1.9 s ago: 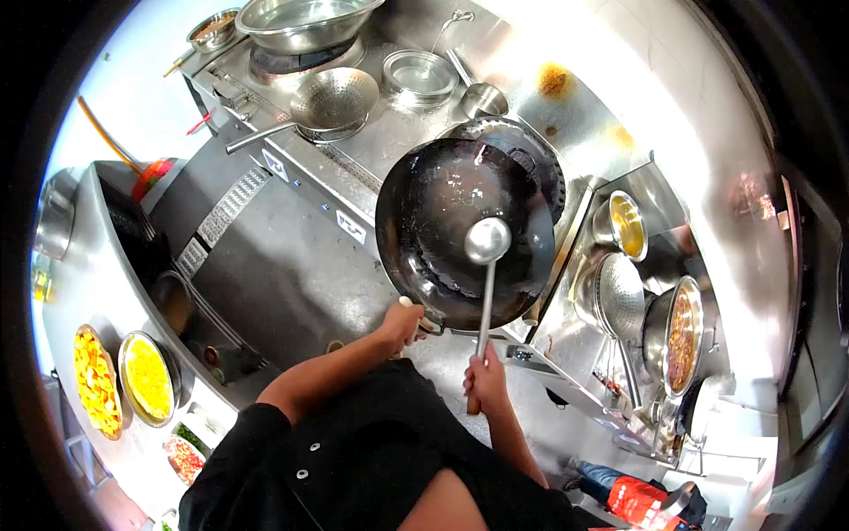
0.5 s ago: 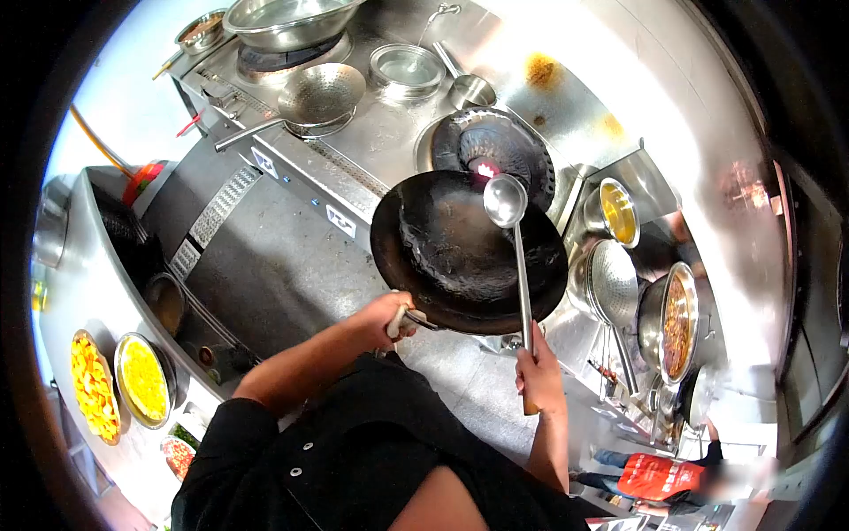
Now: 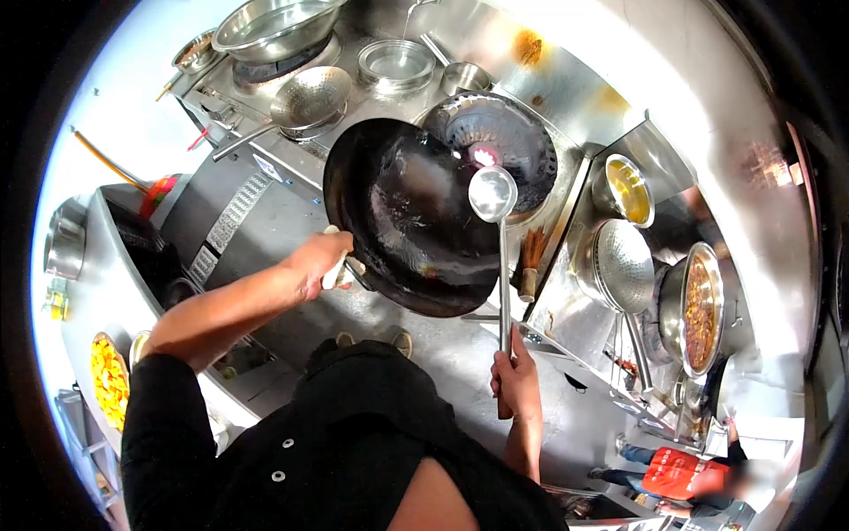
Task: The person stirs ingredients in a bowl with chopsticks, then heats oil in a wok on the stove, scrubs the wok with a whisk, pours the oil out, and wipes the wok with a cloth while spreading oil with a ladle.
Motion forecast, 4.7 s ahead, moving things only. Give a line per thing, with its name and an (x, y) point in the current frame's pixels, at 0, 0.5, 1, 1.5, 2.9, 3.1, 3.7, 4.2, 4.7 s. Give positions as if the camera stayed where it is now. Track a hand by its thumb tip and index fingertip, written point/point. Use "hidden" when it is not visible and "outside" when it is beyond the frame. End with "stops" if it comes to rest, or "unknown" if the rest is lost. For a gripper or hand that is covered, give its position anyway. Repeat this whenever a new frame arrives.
black wok: (414, 218) (436, 179) (462, 198) (461, 215) (337, 173) (337, 173) (337, 173) (495, 183) (518, 140)
long steel ladle: (504, 265) (500, 253) (526, 251) (495, 253) (157, 282) (149, 270) (413, 204) (529, 251) (514, 188)
white cloth: (336, 265) (370, 265) (409, 299) (394, 302) (230, 349) (247, 341) (359, 304) (425, 245) (448, 185)
left hand: (354, 244)/(359, 250) (379, 268)/(377, 259) (420, 290)/(426, 296) (406, 293)/(411, 297) (223, 331)/(234, 334) (241, 330)/(249, 328) (359, 277)/(368, 290) (438, 242)/(442, 240) (462, 173)/(461, 182)
right hand: (498, 355)/(513, 327) (493, 334)/(507, 311) (525, 333)/(542, 308) (494, 328)/(507, 302) (174, 301)/(173, 286) (166, 287)/(167, 279) (420, 344)/(438, 303) (498, 360)/(522, 328) (473, 254)/(498, 238)

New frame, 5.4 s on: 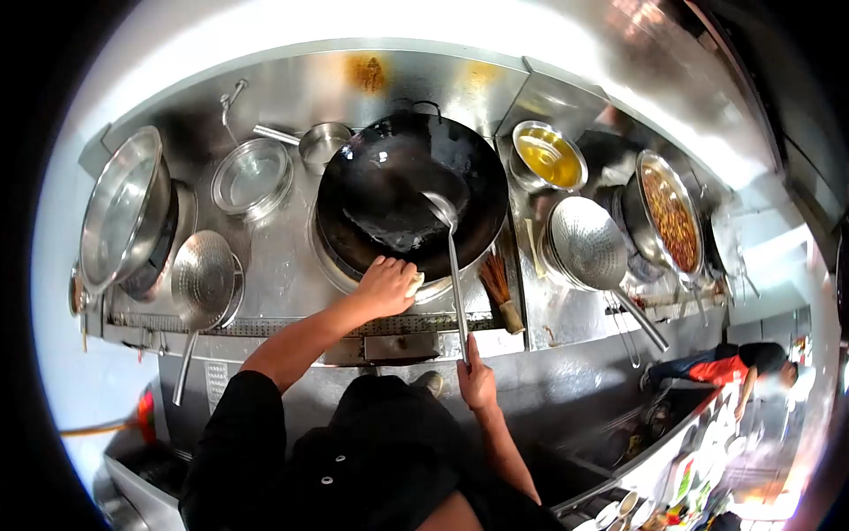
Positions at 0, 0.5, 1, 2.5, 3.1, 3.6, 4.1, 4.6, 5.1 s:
black wok: (413, 199) (403, 202) (403, 203) (424, 226) (418, 230) (400, 230) (388, 223) (382, 218) (375, 205)
long steel ladle: (455, 268) (450, 266) (453, 272) (483, 274) (489, 291) (484, 292) (467, 296) (491, 283) (510, 288)
white cloth: (415, 283) (415, 294) (412, 291) (390, 291) (397, 303) (415, 301) (423, 310) (445, 302) (446, 285)
left hand: (407, 295)/(408, 275) (415, 302)/(412, 286) (418, 290)/(404, 287) (401, 304)/(393, 292) (391, 325)/(412, 292) (417, 315)/(417, 293) (421, 318)/(415, 304) (435, 303)/(434, 295) (437, 287)/(437, 276)
right hand: (461, 363)/(475, 335) (457, 367)/(471, 339) (458, 370)/(473, 344) (477, 385)/(498, 355) (481, 391)/(503, 360) (483, 387)/(502, 356) (475, 380)/(487, 351) (488, 375)/(503, 348) (507, 383)/(521, 356)

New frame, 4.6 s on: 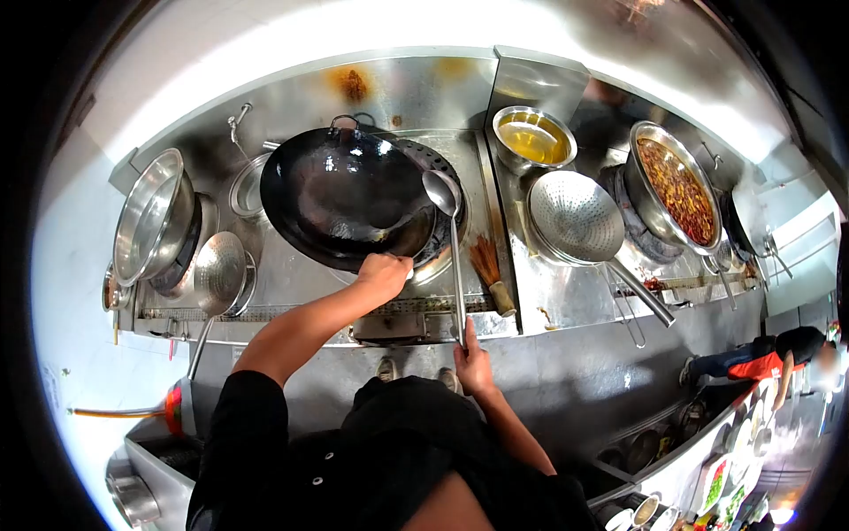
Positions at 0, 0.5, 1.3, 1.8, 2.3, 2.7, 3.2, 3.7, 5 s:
black wok: (349, 199) (349, 192) (371, 183) (395, 182) (401, 195) (384, 208) (358, 217) (372, 284) (344, 319)
long steel ladle: (455, 252) (477, 258) (455, 235) (435, 232) (429, 223) (414, 231) (425, 260) (451, 306) (315, 348)
white cloth: (409, 272) (420, 262) (401, 261) (376, 261) (347, 264) (325, 256) (345, 266) (405, 388) hidden
left hand: (398, 273)/(398, 266) (411, 263)/(411, 253) (395, 263)/(396, 252) (382, 266)/(377, 256) (354, 270)/(350, 261) (327, 265)/(327, 252) (347, 278)/(339, 263) (407, 393)/(395, 384) (335, 366)/(337, 365)
right hand: (457, 347)/(472, 319) (480, 358)/(495, 330) (474, 338)/(484, 305) (454, 334)/(467, 302) (431, 338)/(447, 306) (405, 349)/(427, 317) (422, 371)/(443, 338) (463, 414)/(478, 382) (322, 447)/(322, 459)

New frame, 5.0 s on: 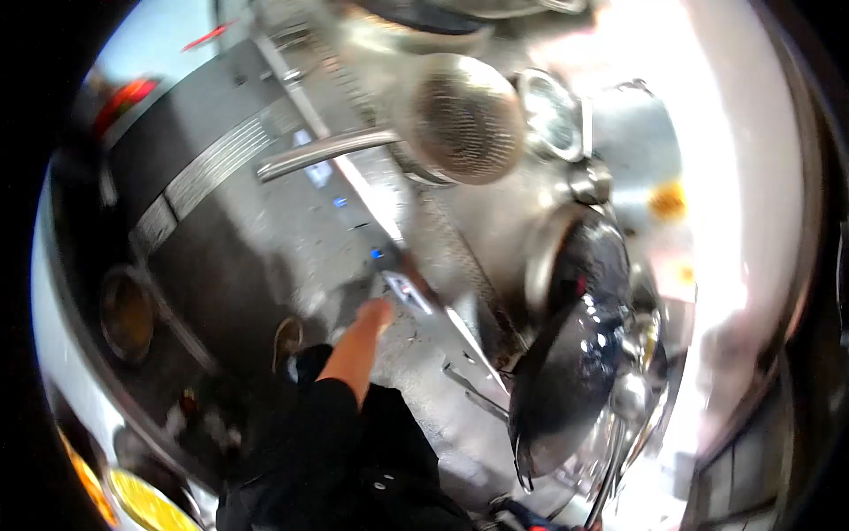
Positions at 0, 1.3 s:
long steel ladle: (617, 446) (390, 240)
left hand: (385, 316)/(381, 313) (299, 414)/(310, 422)
right hand: (603, 528)/outside (430, 317)/(415, 292)

